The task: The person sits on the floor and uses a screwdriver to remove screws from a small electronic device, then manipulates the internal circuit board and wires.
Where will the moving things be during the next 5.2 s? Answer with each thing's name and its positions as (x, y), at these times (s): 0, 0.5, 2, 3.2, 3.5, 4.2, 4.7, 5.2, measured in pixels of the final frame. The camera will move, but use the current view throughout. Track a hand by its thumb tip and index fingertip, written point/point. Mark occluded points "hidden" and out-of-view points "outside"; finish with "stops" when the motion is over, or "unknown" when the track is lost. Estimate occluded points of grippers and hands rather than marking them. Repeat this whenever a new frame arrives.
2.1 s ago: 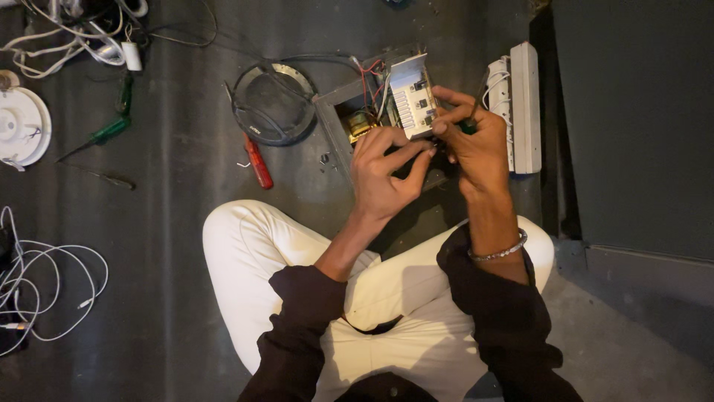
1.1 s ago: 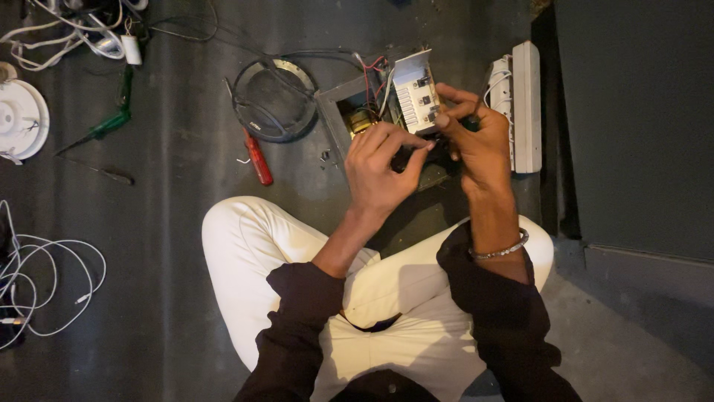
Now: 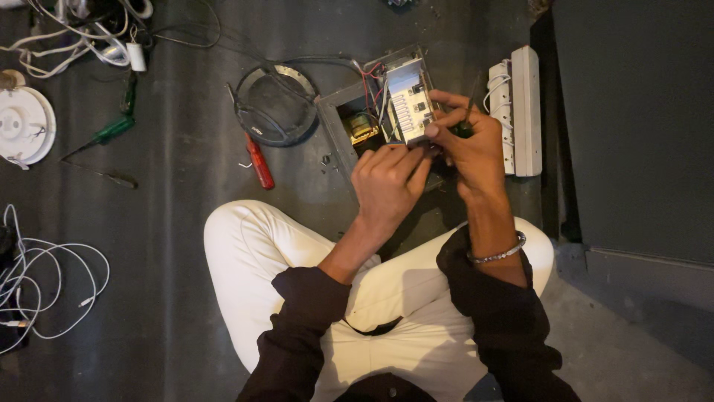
green-handled screwdriver: (465, 124) (469, 123) (493, 107) (495, 107) (485, 111) (466, 116) (478, 119) (467, 131)
circuit board with attached black panel and wires: (412, 100) (415, 102) (442, 93) (431, 98) (415, 109) (410, 112) (405, 116) (406, 117)
left hand: (429, 157)/(423, 151) (431, 159)/(424, 152) (404, 153)/(391, 156) (371, 124)/(366, 94) (342, 115)/(341, 99) (356, 122)/(355, 106) (355, 120)/(363, 105) (389, 170)/(353, 94)
right hand: (426, 127)/(433, 130) (438, 118)/(442, 127) (497, 91)/(461, 92) (483, 91)/(463, 98) (457, 99)/(456, 111) (436, 111)/(443, 103) (433, 116)/(450, 94) (442, 116)/(448, 108)

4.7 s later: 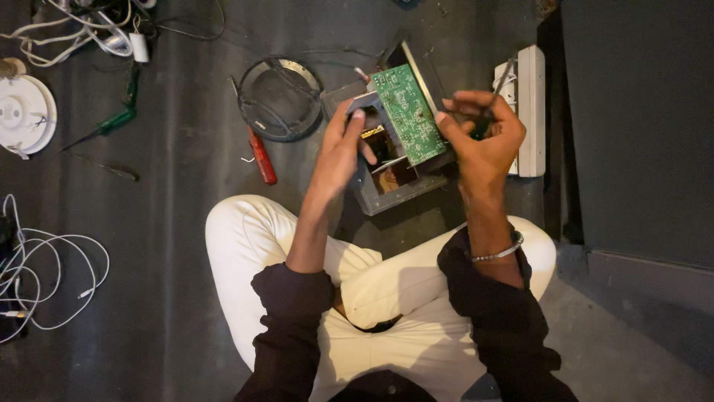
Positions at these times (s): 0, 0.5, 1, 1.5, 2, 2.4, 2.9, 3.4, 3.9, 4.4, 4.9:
green-handled screwdriver: (485, 117) (474, 130) (474, 118) (457, 116) (453, 119) (453, 124) (453, 122) (462, 118) (454, 119) (449, 120) (417, 123)
circuit board with attached black panel and wires: (411, 113) (411, 114) (407, 119) (397, 121) (396, 125) (411, 135) (410, 149) (408, 139) (402, 137) (398, 131) (390, 119)
left hand: (359, 116)/(367, 101) (393, 167)/(359, 89) (383, 175)/(356, 97) (387, 168)/(356, 103) (391, 168)/(352, 107) (410, 179)/(365, 114) (375, 136)/(340, 86) (352, 110)/(352, 76) (368, 117)/(371, 102) (363, 132)/(369, 103) (356, 127)/(359, 108)
right hand: (439, 113)/(458, 91) (449, 114)/(455, 105) (449, 101)/(453, 123) (431, 111)/(435, 123) (433, 119)/(435, 115) (426, 142)/(431, 101) (421, 159)/(425, 111) (416, 148)/(433, 112) (400, 148)/(428, 123) (398, 150)/(432, 130) (373, 153)/(418, 117)

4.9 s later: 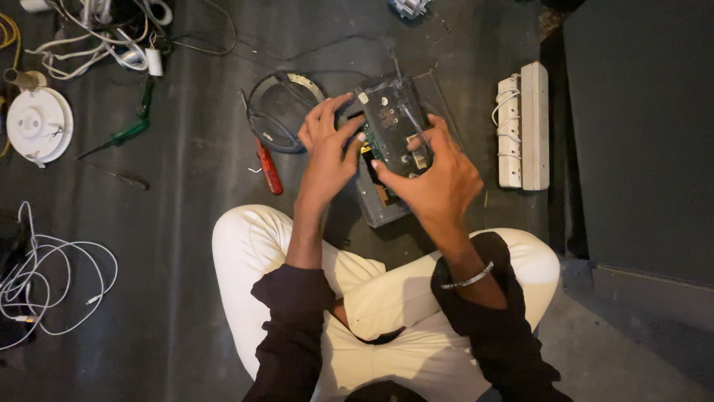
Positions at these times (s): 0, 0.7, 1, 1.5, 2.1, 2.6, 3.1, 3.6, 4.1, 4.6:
green-handled screwdriver: (422, 136) (399, 143) (387, 150) (387, 156) (386, 159) (387, 176) (396, 174) (406, 154) (418, 147) (417, 146)
circuit board with attached black panel and wires: (396, 132) (387, 137) (378, 146) (378, 145) (379, 145) (380, 147) (382, 152) (383, 158) stops
left hand: (363, 140)/(366, 121) (349, 137)/(351, 121) (318, 118)/(323, 105) (356, 129)/(337, 98) (358, 124)/(347, 105) (356, 127)/(347, 106) (355, 126)/(345, 103) (338, 131)/(333, 115) (330, 170)/(324, 162) (339, 175)/(331, 170)
right hand: (379, 164)/(423, 130) (367, 171)/(402, 134) (360, 177)/(390, 128) (355, 186)/(392, 135) (359, 182)/(397, 138) (361, 189)/(400, 153) (378, 170)/(395, 153) (389, 157)/(402, 139) (401, 147)/(408, 137) (403, 144)/(409, 138)

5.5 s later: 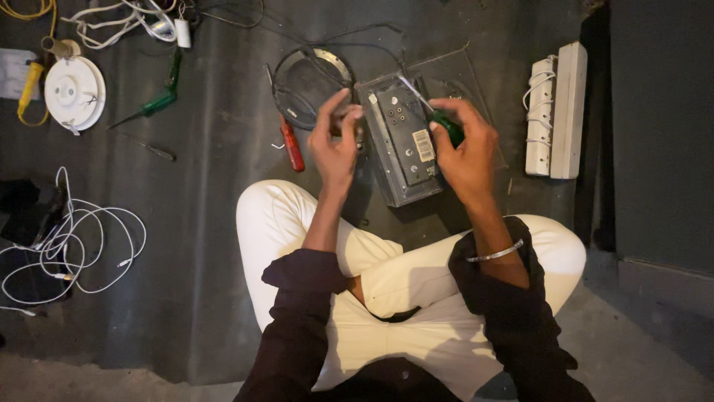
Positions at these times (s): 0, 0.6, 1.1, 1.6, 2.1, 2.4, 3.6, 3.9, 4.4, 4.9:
green-handled screwdriver: (435, 114) (463, 111) (449, 115) (450, 114) (433, 123) (429, 124) (405, 123) (402, 112) (396, 124) (394, 126)
small screw: (360, 113) (393, 132) (396, 135) (393, 139) (391, 140) (389, 140) hidden hidden hidden hidden
left hand: (353, 116)/(346, 98) (381, 136)/(389, 124) (387, 144)/(391, 130) (383, 141)/(383, 109) (386, 142)/(376, 93) (387, 142)/(370, 86) (381, 143)/(382, 115) (385, 145)/(382, 117) (384, 140)/(386, 121) (384, 144)/(388, 132)
right hand: (434, 123)/(436, 100) (471, 104)/(486, 85) (451, 112)/(469, 90) (447, 114)/(464, 91) (428, 124)/(445, 99) (424, 127)/(445, 101) (407, 135)/(417, 98) (405, 127)/(410, 80) (386, 143)/(401, 107) (398, 138)/(395, 111)

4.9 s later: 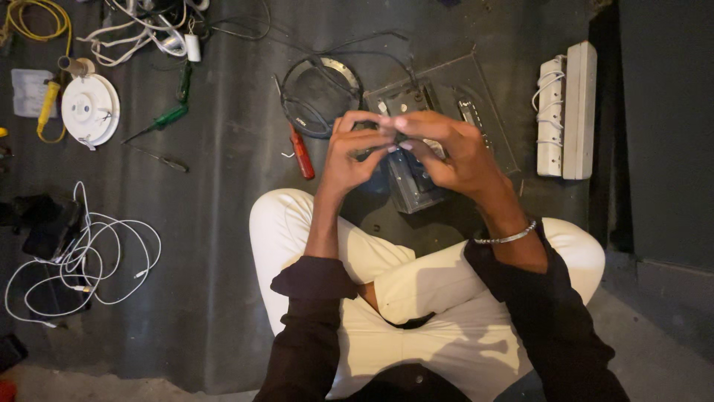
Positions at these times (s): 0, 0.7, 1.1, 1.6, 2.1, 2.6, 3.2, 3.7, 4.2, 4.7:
right hand: (404, 146)/(400, 121) (390, 151)/(393, 132) (401, 141)/(396, 117) (400, 141)/(407, 117) (398, 138)/(397, 117) (399, 142)/(394, 119) (397, 136)/(400, 116) (407, 135)/(407, 120) stops

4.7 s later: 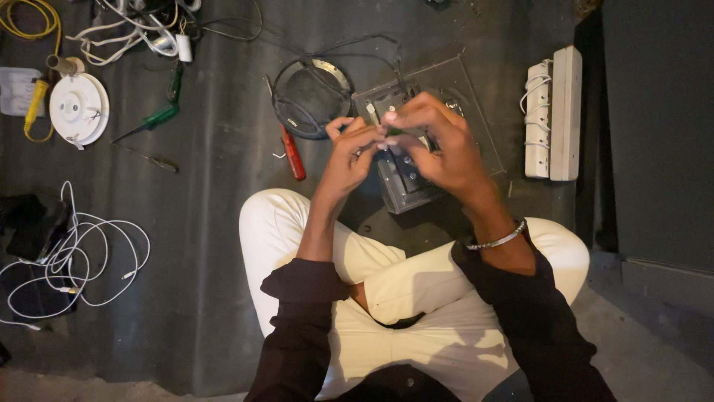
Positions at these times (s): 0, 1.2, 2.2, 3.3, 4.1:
right hand: (397, 139)/(395, 122) (402, 140)/(381, 123) (383, 142)/(383, 120) (398, 134)/(391, 119) (388, 145)/(379, 122)

